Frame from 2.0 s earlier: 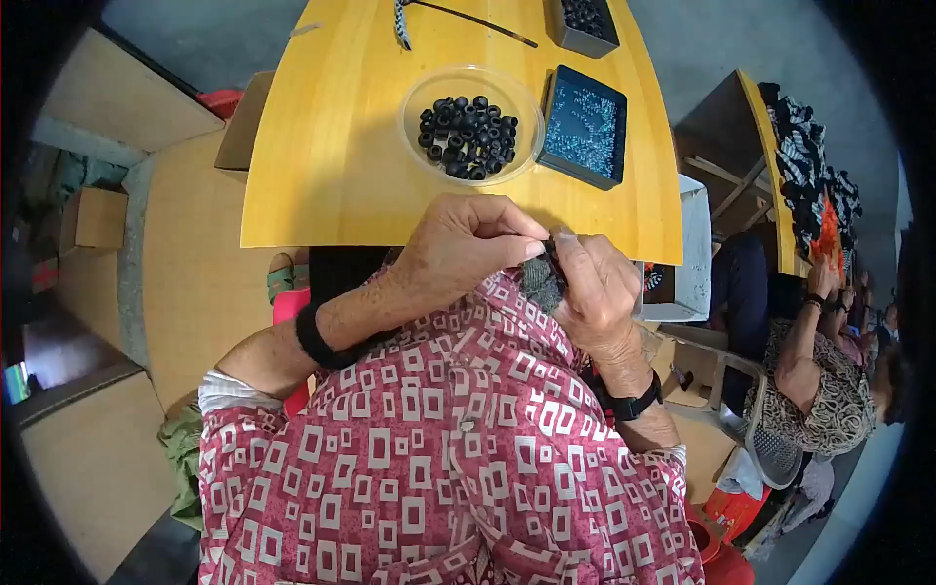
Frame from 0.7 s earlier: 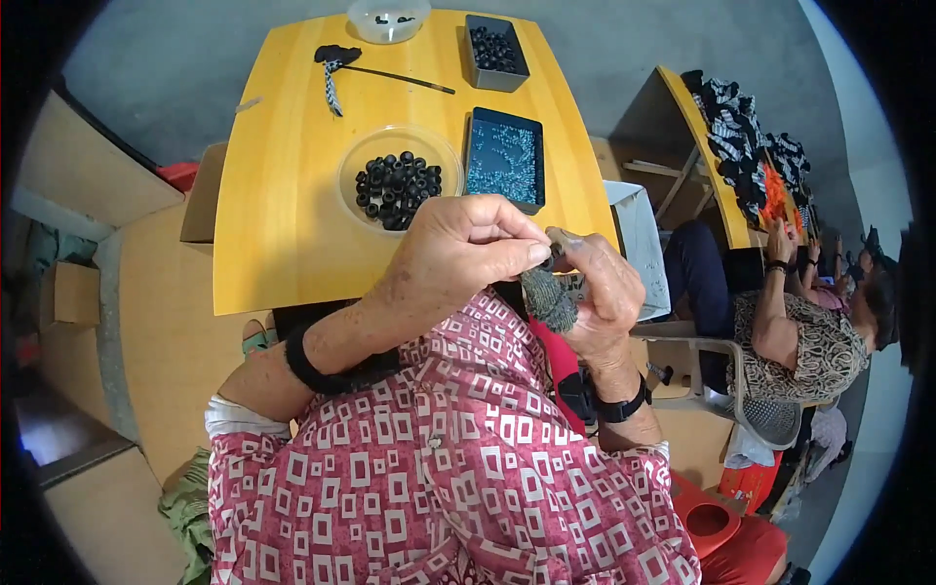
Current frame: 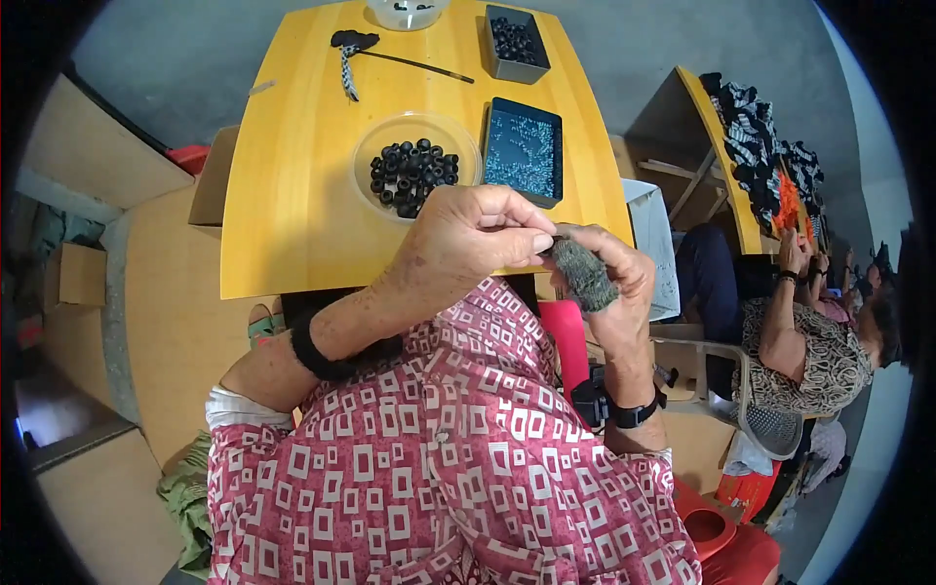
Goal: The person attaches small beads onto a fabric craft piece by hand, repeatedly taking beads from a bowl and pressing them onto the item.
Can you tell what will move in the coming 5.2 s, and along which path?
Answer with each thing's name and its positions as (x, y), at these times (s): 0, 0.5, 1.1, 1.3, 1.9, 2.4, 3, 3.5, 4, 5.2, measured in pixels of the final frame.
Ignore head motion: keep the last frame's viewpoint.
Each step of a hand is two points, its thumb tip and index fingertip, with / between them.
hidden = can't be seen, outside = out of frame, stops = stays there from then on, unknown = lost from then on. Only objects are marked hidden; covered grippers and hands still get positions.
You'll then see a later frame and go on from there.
small black round bead: (554, 243) (545, 252) (539, 243) (533, 243) (531, 247) (526, 248) (526, 249) (527, 247) (522, 245) (510, 246)
left hand: (542, 240)/(548, 231) (532, 252)/(535, 244) (525, 256)/(537, 229) (525, 258)/(536, 231) (518, 258)/(529, 239) (516, 257)/(525, 239) (513, 255)/(522, 241) (517, 254)/(525, 240) (511, 251)/(519, 234) (505, 237)/(509, 238)
right hand: (560, 258)/(555, 238) (551, 261)/(552, 250) (564, 244)/(558, 235) (558, 248)/(554, 239) (542, 268)/(555, 248) (535, 274)/(552, 250) (528, 274)/(544, 251) (538, 269)/(549, 250) (526, 266)/(544, 247) (498, 258)/(520, 243)

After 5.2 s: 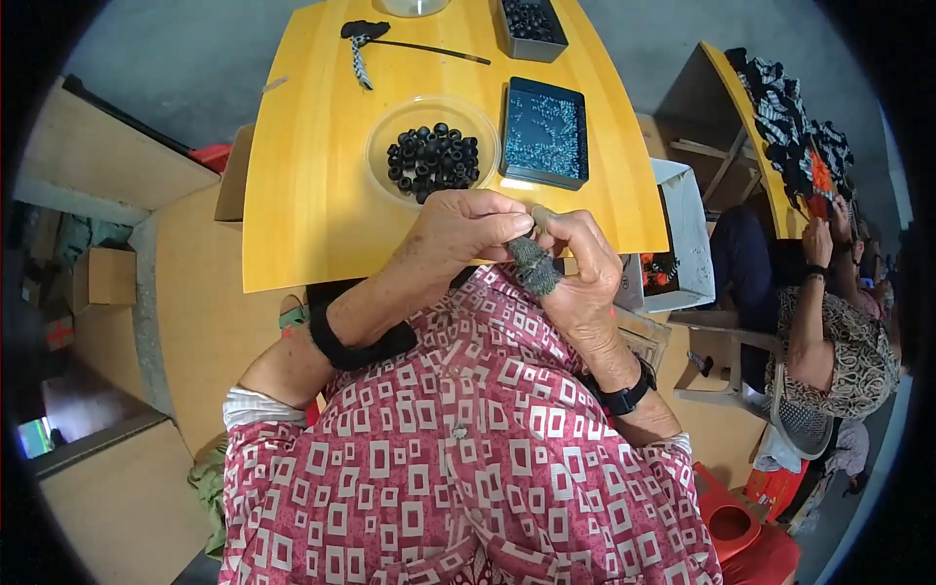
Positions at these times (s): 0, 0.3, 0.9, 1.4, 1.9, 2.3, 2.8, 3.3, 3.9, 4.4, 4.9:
small black round bead: (531, 231) (529, 237) (541, 228) (541, 229) (530, 243) (535, 248) (540, 245) (536, 242) (540, 245) stops
left hand: (524, 222)/(530, 223) (524, 222)/(529, 233) (529, 225)/(537, 230) (531, 223)/(532, 220) (522, 235)/(526, 212) (524, 244)/(530, 215) (530, 241)/(539, 205) (524, 238)/(534, 202) (527, 242)/(530, 228) (531, 250)/(535, 244) (527, 255)/(535, 240)
right hand: (520, 244)/(542, 228) (520, 248)/(537, 226) (550, 254)/(549, 219) (549, 249)/(551, 225) (556, 268)/(552, 240) (556, 271)/(551, 245) (557, 249)/(562, 228) (548, 255)/(559, 244) (550, 262)/(557, 246) (542, 276)/(554, 258) (545, 273)/(555, 255)

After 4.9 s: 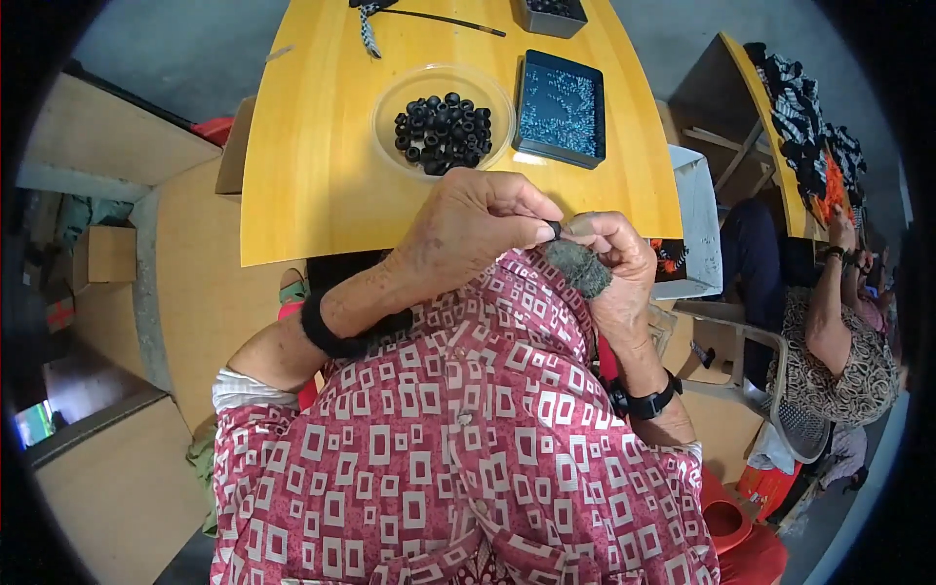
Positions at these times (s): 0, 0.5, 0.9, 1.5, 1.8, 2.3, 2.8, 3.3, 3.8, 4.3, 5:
small black round bead: (554, 230) (551, 241) (549, 251) (545, 237) (548, 240) (552, 245) (558, 238) (558, 231) (554, 239) (545, 237) (523, 224)
left hand: (541, 232)/(550, 217) (539, 242)/(541, 201) (539, 241)/(541, 200) (537, 235)/(542, 219) (534, 230)/(535, 211) (544, 241)/(544, 204) (551, 233)/(555, 188) (551, 227)/(551, 184) (548, 234)/(548, 191) (543, 232)/(543, 197) (546, 113)/(622, 150)
right hand: (559, 252)/(570, 234) (543, 272)/(555, 233) (552, 272)/(555, 231) (564, 257)/(558, 224) (562, 252)/(554, 213) (563, 259)/(556, 222) (566, 248)/(564, 213) (567, 239)/(563, 201) (564, 246)/(560, 217) (557, 248)/(550, 217) (522, 230)/(523, 183)

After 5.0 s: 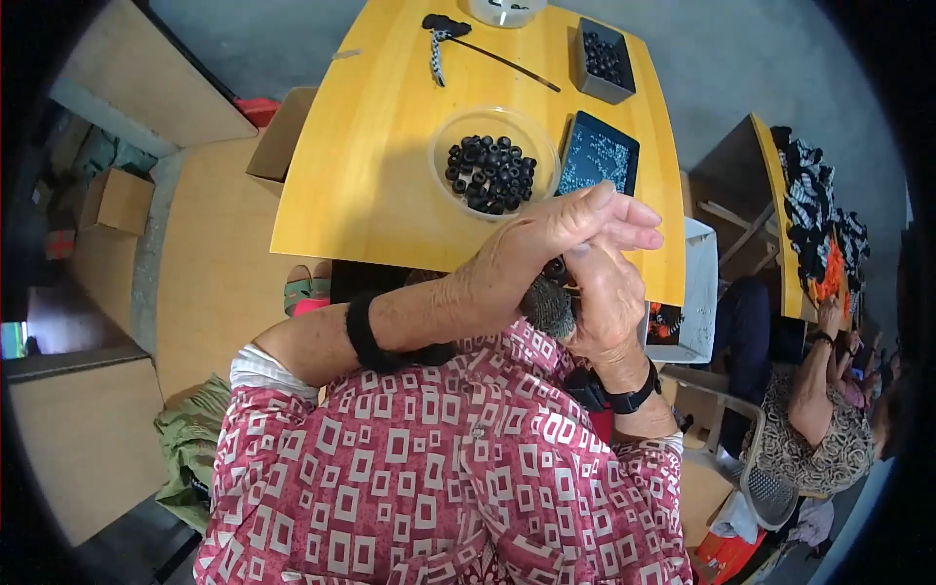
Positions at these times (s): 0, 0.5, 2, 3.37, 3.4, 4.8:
small black round bead: (556, 269) (548, 249) (525, 287) hidden hidden hidden
left hand: (601, 183)/(648, 222) (582, 151)/(631, 215) (522, 275)/(522, 286) (494, 329)/(490, 335) (493, 326)/(489, 332) (507, 209)/(542, 227)
right hand: (552, 274)/(565, 235) (525, 256)/(546, 220) (540, 295)/(532, 270) (514, 334)/(507, 320) (514, 331)/(506, 316) (478, 290)/(485, 255)

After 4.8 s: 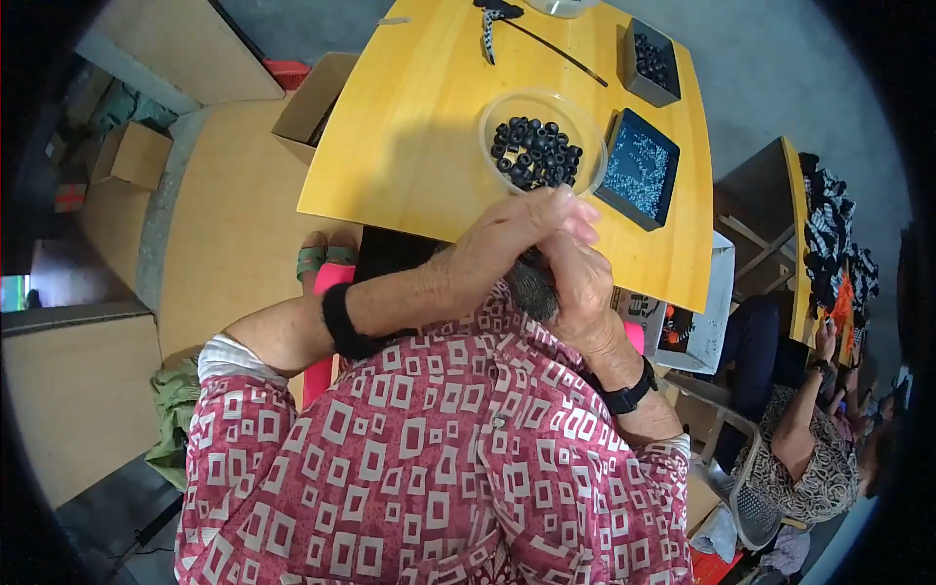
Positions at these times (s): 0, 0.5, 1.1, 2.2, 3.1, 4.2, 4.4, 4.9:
small black round bead: hidden hidden hidden (658, 264) (688, 271) (688, 273) (693, 279) (700, 269)
left hand: (561, 192)/(588, 217) (561, 173)/(587, 245) (565, 148)/(600, 186) (631, 245)/(641, 251) (690, 258)/(685, 262) (682, 272)/(685, 268) (684, 256)/(685, 264) (683, 249)/(683, 261)
right hand: (514, 274)/(528, 238) (519, 261)/(524, 227) (556, 267)/(575, 235) (636, 269)/(670, 241) (676, 290)/(702, 269) (682, 278)/(702, 258) (681, 283)/(706, 266) (686, 273)/(711, 256)

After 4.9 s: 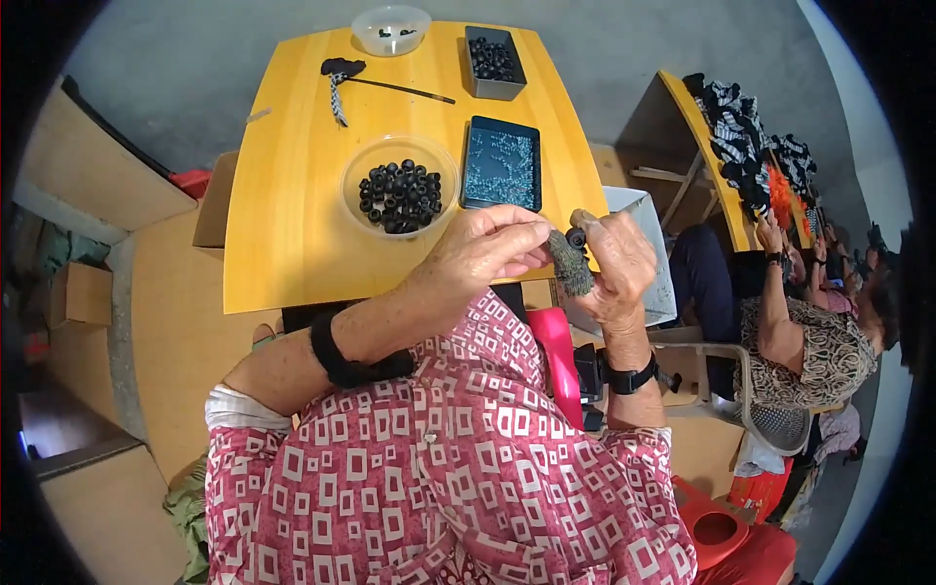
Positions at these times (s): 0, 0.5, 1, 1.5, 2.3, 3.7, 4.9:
small black round bead: (576, 237) (498, 236) (142, 150) hidden hidden hidden hidden
left hand: (541, 229)/(554, 237) (489, 251)/(493, 238) (143, 155)/(139, 144) (204, 186)/(208, 174) (402, 182)/(412, 174) (448, 187)/(457, 181) (470, 200)/(462, 199)
right hand: (566, 246)/(581, 220) (508, 262)/(509, 223) (510, 261)/(492, 236) (510, 260)/(493, 240) (544, 247)/(538, 226) (477, 234)/(481, 210) (469, 233)/(491, 207)

